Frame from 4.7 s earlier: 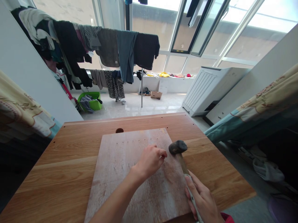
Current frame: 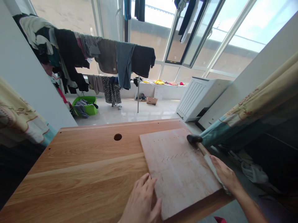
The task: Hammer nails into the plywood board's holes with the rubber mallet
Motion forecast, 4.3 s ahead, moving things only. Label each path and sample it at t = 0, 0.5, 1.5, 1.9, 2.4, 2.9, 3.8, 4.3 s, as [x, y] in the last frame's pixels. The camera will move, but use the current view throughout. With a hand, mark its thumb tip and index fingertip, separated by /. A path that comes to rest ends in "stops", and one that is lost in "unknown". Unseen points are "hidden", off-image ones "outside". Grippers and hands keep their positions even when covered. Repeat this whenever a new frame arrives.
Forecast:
black rubber mallet: [206, 155] [210, 155] [160, 161] stops
plywood board: [176, 166] [181, 164] [129, 172] stops
left hand: [155, 199]/[157, 181] [166, 195]/[168, 180] [86, 190]/[88, 183] [105, 168]/[107, 165] [104, 167]/[104, 168] stops
right hand: [211, 156]/[207, 158] [214, 154]/[211, 157] [166, 168]/[167, 160] [154, 154]/[153, 152] [153, 153]/[153, 154] [152, 153]/[154, 156] stops

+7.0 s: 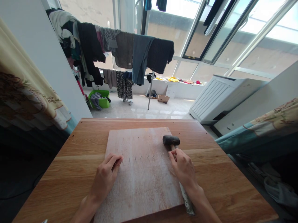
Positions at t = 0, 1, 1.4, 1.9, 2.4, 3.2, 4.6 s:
small metal nail: [129, 159] [129, 159] [129, 159] [129, 159] [129, 159] [129, 157] [122, 160]
left hand: [121, 160]/[122, 162] [121, 149]/[119, 151] [129, 155]/[127, 158] [132, 161]/[130, 158] [131, 159]/[130, 158] [130, 157]/[128, 160] [128, 153]/[125, 154]
right hand: [171, 152]/[171, 157] [170, 151]/[168, 153] [169, 152]/[169, 157] [169, 152]/[169, 157] [169, 152]/[168, 155] [168, 152]/[167, 156] [164, 152]/[162, 150]

